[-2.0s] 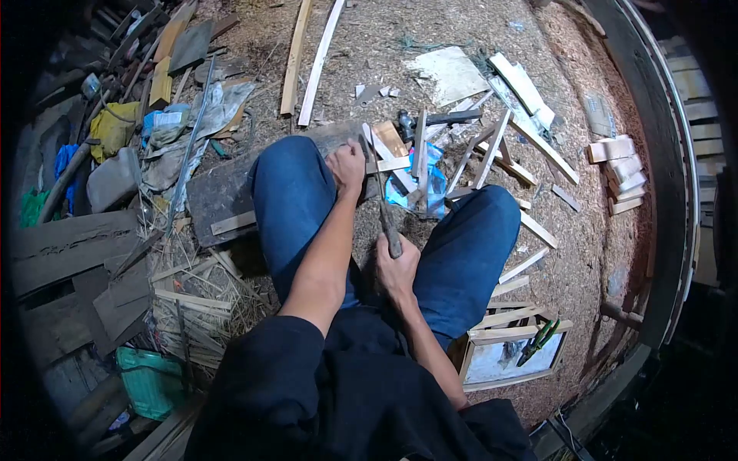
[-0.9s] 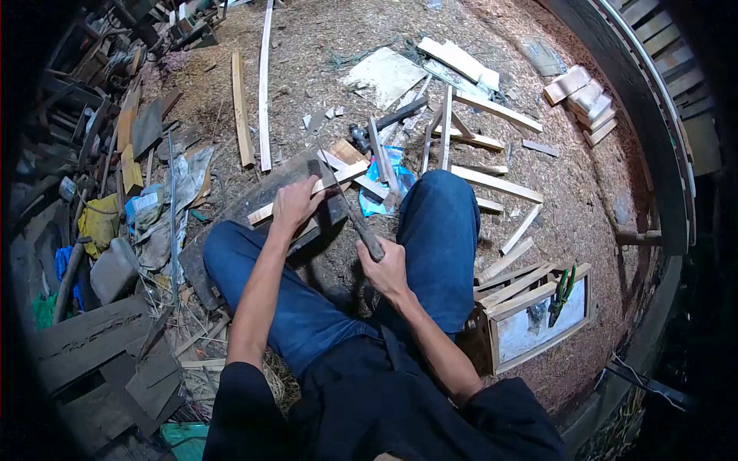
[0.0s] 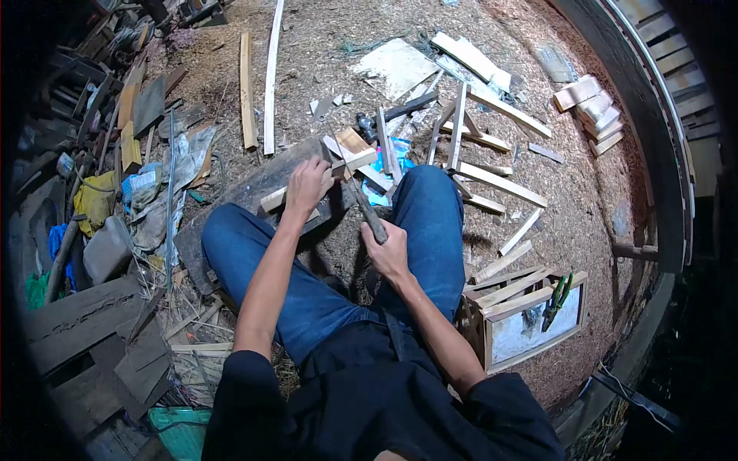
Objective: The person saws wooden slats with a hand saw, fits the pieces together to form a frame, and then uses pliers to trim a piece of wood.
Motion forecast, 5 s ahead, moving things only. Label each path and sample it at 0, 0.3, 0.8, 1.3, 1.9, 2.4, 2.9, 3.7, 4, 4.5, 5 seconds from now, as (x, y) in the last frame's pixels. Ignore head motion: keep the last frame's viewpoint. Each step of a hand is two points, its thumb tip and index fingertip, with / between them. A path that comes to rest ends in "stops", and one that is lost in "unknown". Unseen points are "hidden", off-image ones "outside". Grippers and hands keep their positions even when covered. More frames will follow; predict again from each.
left hand: (332, 180)/(327, 166) (328, 177)/(324, 165) (327, 176)/(324, 168) (335, 179)/(332, 168) (335, 176)/(331, 164) (327, 180)/(327, 163) (329, 178)/(326, 167) (322, 149)/(320, 160) (323, 148)/(320, 158) (324, 149)/(321, 159) (328, 179)/(324, 169)
right hand: (363, 223)/(371, 234) (357, 222)/(366, 229) (359, 222)/(368, 228) (371, 227)/(376, 237) (374, 230)/(379, 239) (370, 232)/(376, 241) (369, 232)/(379, 245) (371, 234)/(380, 250) (365, 223)/(377, 239) (362, 214)/(374, 232) (365, 227)/(377, 243)

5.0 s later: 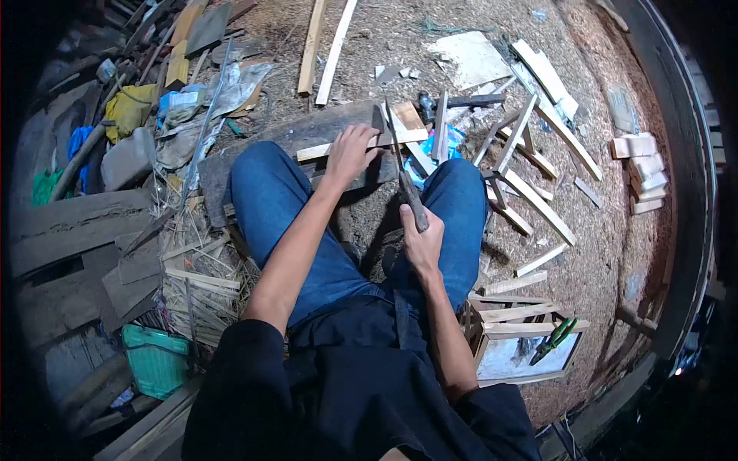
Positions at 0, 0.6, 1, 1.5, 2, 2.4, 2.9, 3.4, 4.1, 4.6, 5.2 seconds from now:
left hand: (377, 146)/(376, 135) (370, 144)/(370, 136) (375, 145)/(375, 132) (371, 151)/(377, 136) (373, 151)/(377, 137) (371, 135)/(365, 131) (375, 140)/(379, 133) (371, 147)/(374, 134) (369, 106)/(358, 93) (371, 111)/(355, 103) (370, 113)/(353, 106)
right hand: (404, 205)/(410, 225) (393, 204)/(399, 221) (401, 214)/(407, 234) (403, 212)/(409, 237) (399, 218)/(408, 240) (404, 226)/(413, 239) (395, 232)/(398, 246) (401, 218)/(403, 236) stops

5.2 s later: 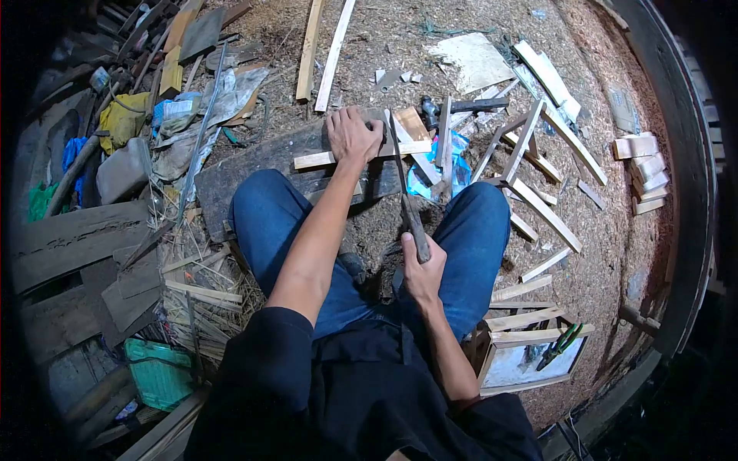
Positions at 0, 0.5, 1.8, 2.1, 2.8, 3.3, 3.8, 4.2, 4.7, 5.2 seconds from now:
hand saw: (404, 190) (401, 196) (402, 168) (413, 185) (395, 170) (396, 173) (398, 167) (398, 179) stops
left hand: (373, 122)/(355, 114) (373, 120)/(355, 113) (380, 153)/(377, 140) (383, 153)/(377, 139) (377, 150)/(372, 142) (374, 143)/(366, 137) stops
right hand: (406, 233)/(411, 253) (399, 240)/(403, 255) (405, 208)/(411, 224) (407, 228)/(410, 240) (397, 217)/(403, 231) (395, 216)/(399, 228) (399, 211)/(405, 224) (398, 229)/(404, 241) stops

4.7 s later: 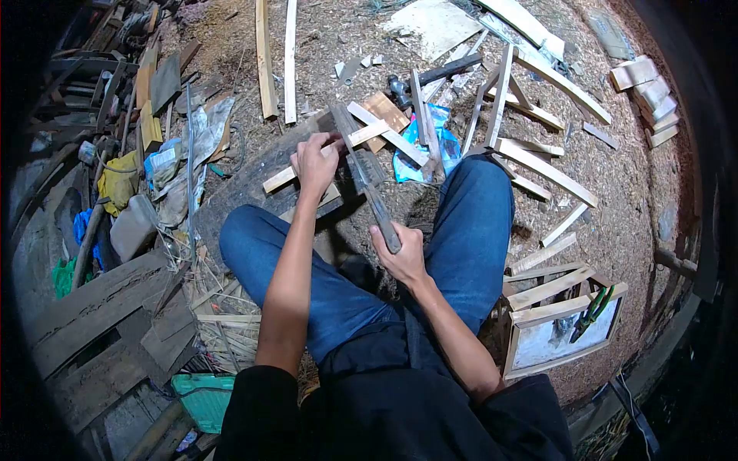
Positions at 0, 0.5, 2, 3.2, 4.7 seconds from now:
hand saw: (363, 179) (363, 177) (363, 182) (363, 173) (372, 208)
right hand: (372, 228)/(383, 239) (373, 226)/(383, 240) (378, 225)/(388, 239) (373, 222)/(385, 236) (382, 267)/(391, 276)

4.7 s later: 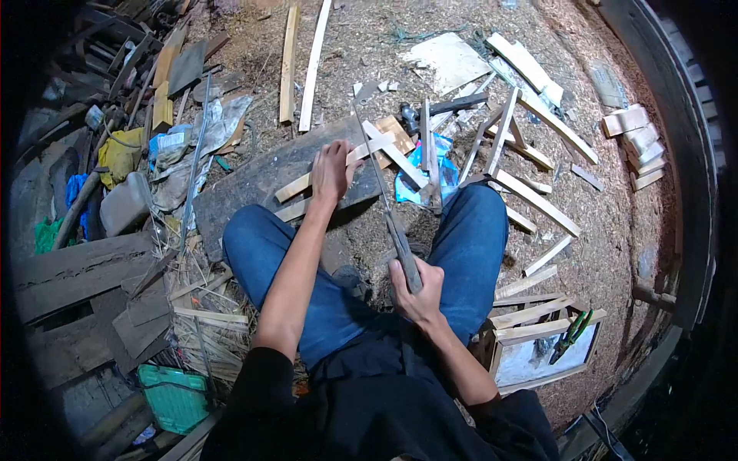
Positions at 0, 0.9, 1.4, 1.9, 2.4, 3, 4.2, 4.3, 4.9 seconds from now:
hand saw: (387, 209) (382, 174) (379, 165) (383, 159) (387, 163) (380, 151) (385, 168) (381, 170) (377, 202)
short pale wooden slat: (334, 166) (340, 152) (341, 151) (345, 149) (346, 150) (345, 149) (341, 154) stops
left hand: (357, 161)/(349, 149) (360, 152)/(354, 138) (345, 119)/(342, 120) (351, 116)/(340, 118) (353, 119)/(341, 119) (350, 115)/(342, 116) (359, 141)/(361, 133) (360, 147)/(365, 140) (341, 156)/(357, 118)
right hand: (391, 263)/(397, 272) (388, 213)/(394, 233) (385, 201)/(392, 221) (391, 195)/(401, 220) (397, 195)/(405, 221) (387, 181)/(396, 202) (414, 216)/(415, 237) (415, 220)/(416, 243) (380, 259)/(389, 260)

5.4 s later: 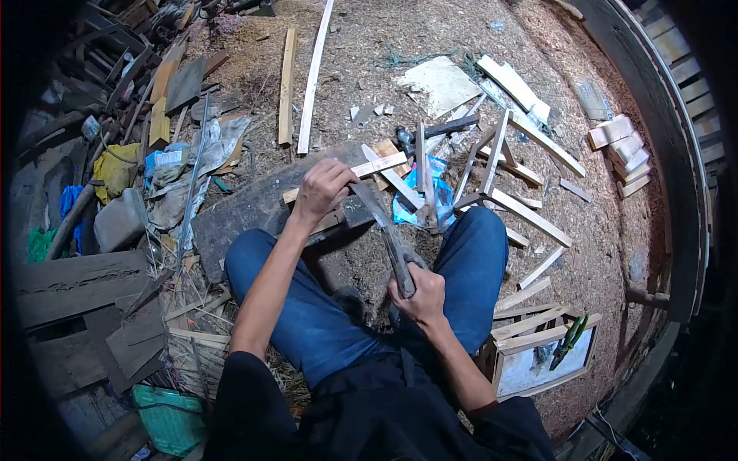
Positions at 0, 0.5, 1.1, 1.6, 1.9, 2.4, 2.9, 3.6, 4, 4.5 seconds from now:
hand saw: (385, 227) (380, 228) (401, 206) (393, 207) (393, 208) (392, 210) (382, 217) (373, 214) (365, 214) (375, 225)
left hand: (345, 186)/(352, 178) (351, 189)/(355, 179) (349, 204)/(341, 191) (348, 202)/(337, 195) (349, 203)/(334, 196) (350, 201)/(337, 191) (332, 191)/(336, 182) (364, 168)/(349, 160) (359, 171)/(349, 159) (377, 184)/(366, 165)
right hand: (392, 278)/(404, 280) (384, 276)/(397, 275) (370, 207)/(381, 203) (375, 206)/(384, 200) (375, 206)/(380, 196) (371, 205)/(382, 198) (402, 264)/(414, 238) (373, 268)/(391, 253) (381, 230)/(397, 220) (371, 211)/(364, 224)

